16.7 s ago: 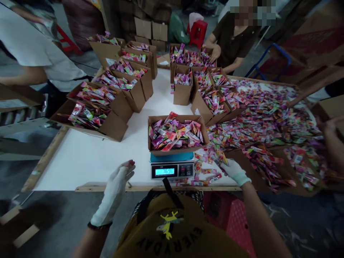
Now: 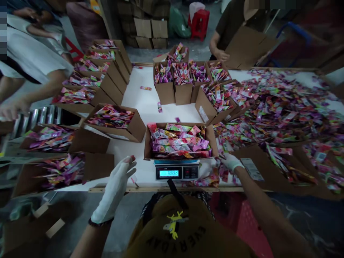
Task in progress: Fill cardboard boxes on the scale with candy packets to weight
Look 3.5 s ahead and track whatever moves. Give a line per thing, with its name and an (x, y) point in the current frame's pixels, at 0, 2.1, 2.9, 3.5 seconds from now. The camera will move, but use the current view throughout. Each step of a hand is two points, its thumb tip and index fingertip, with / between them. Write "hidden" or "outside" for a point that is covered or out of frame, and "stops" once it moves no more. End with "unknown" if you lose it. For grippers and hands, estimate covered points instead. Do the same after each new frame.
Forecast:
few pink and green candy packets: hidden (182, 120) (157, 122) hidden
right hand: (220, 157)/(220, 155) (180, 117)/(177, 118) (154, 121)/(156, 120) (233, 152)/(236, 142)

